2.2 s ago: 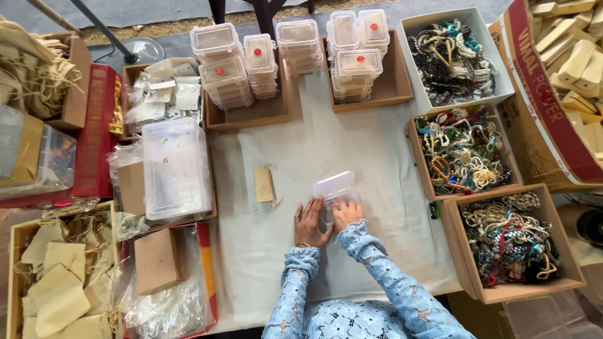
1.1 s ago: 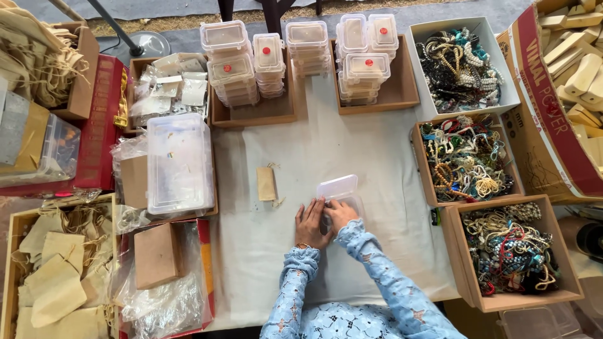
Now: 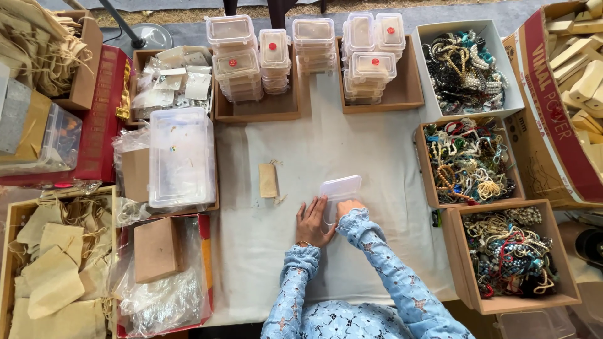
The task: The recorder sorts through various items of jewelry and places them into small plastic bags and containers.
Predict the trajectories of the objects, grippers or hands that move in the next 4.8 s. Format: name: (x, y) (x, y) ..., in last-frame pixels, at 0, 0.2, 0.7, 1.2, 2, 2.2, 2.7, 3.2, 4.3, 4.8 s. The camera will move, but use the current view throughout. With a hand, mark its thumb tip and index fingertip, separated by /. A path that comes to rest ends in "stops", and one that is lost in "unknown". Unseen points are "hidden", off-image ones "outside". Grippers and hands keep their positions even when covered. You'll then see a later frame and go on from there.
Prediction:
pale grey wiping cloth: (331, 214) (329, 215) (326, 218) (327, 219) (327, 219) (327, 219) (327, 218) (348, 208) (410, 201) (410, 201)
left hand: (335, 225)/(324, 196) (332, 225)/(324, 195) (335, 226)/(324, 196) (337, 227)/(325, 196) (337, 225)/(324, 196) (336, 224)/(325, 196) (336, 224)/(325, 195) (337, 224)/(324, 196) (292, 205)/(286, 200) (272, 185)/(257, 181)
right hand: (339, 222)/(342, 216) (327, 215)/(327, 210) (326, 210)/(325, 203) (335, 219)/(328, 212) (336, 222)/(338, 203) (330, 219)/(328, 210) (333, 218)/(325, 206) (361, 215)/(348, 213) (344, 221)/(355, 196) (346, 224)/(356, 200)

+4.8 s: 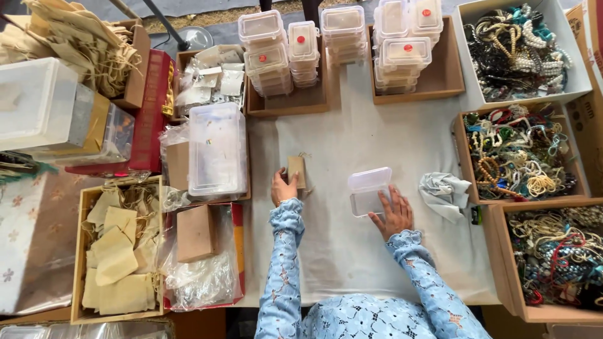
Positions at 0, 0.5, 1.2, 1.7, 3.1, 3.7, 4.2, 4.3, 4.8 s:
beige drawstring pouch: (297, 171) (295, 166) (338, 190) (367, 200) (364, 204) (363, 200) stops
left hand: (297, 173)/(283, 168) (295, 166)/(283, 166) (336, 195)/(335, 186) (365, 203)/(361, 193) (352, 198)/(346, 187) (341, 196)/(340, 189) (345, 217)/(341, 212) (350, 217)/(347, 209) (357, 214)/(355, 211)
right hand: (369, 213)/(380, 189) (367, 213)/(377, 191) (366, 212)/(385, 187) (369, 215)/(385, 184) (376, 201)/(390, 174) (385, 199)/(380, 188) stops

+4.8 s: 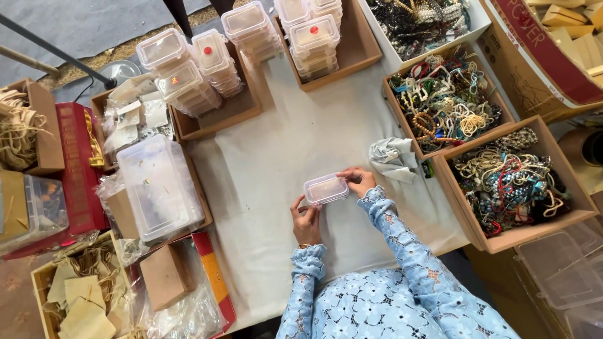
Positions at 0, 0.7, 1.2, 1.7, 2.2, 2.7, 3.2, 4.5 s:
left hand: (319, 207)/(317, 205) (312, 199)/(298, 190) (311, 199)/(301, 188) (317, 208)/(311, 188) (314, 200)/(307, 184) stops
right hand: (345, 181)/(338, 174) (349, 186)/(335, 175) (339, 190)/(334, 168) (336, 205)/(326, 184) (335, 198)/(326, 179) stops

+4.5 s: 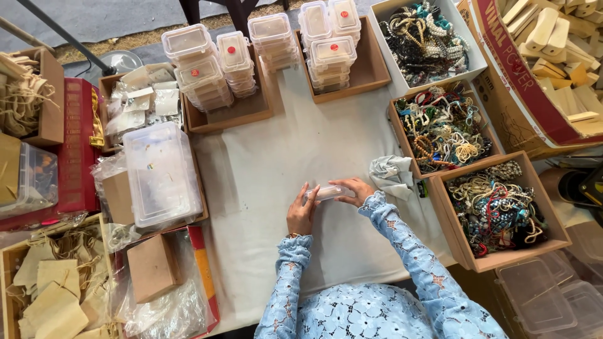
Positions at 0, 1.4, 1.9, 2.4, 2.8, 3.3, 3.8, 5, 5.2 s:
pale grey wiping cloth: (392, 176) (345, 173) (335, 185) (338, 191) (318, 197) (336, 196) (333, 185) (332, 177) (318, 191)
left hand: (319, 201)/(317, 186) (322, 204)/(301, 180) stops
right hand: (336, 201)/(330, 181) (348, 174)/(348, 165) (338, 194)/(330, 181) (340, 198)/(330, 186) (325, 205)/(316, 193) (342, 202)/(332, 189) (337, 195)/(325, 178) (334, 192)/(324, 175) (322, 205)/(313, 188)

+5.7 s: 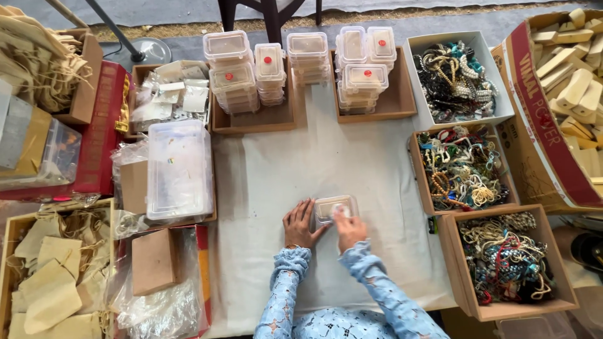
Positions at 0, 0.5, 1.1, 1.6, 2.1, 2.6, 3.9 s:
small clear plastic container with hinged lid: (335, 210) (334, 210) (333, 209) (333, 209) (334, 210) (334, 211) (242, 105)
beige drawstring pouch: (333, 210) (329, 210) (332, 209) (329, 210) (332, 210) (334, 212) (243, 107)
pale grey wiping cloth: (339, 213) (341, 197) (347, 214) (339, 199) (351, 217) (371, 217) (368, 219)
left hand: (328, 225)/(311, 199) (329, 227)/(311, 201) (327, 225)/(310, 199) (328, 226)/(310, 201) (329, 226)/(312, 201) (332, 233)/(309, 203) (245, 124)/(238, 89)
right hand: (343, 231)/(334, 214) (342, 212)/(336, 194) (351, 232)/(344, 211) (346, 218)/(335, 197) (359, 231)/(344, 213) (377, 218)/(370, 206) (374, 219)/(368, 206)

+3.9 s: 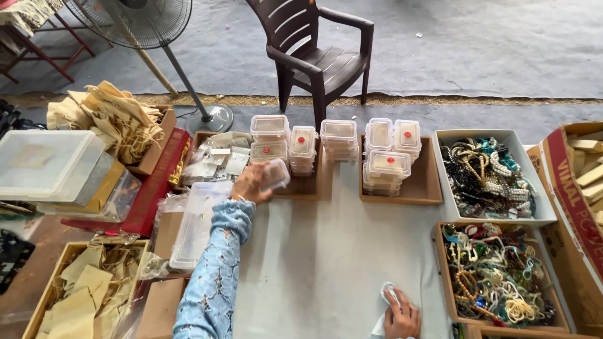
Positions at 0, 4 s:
small clear plastic container with hinged lid: (271, 175) (263, 144)
beige drawstring pouch: (271, 176) (263, 145)
left hand: (271, 191)/(269, 162) outside

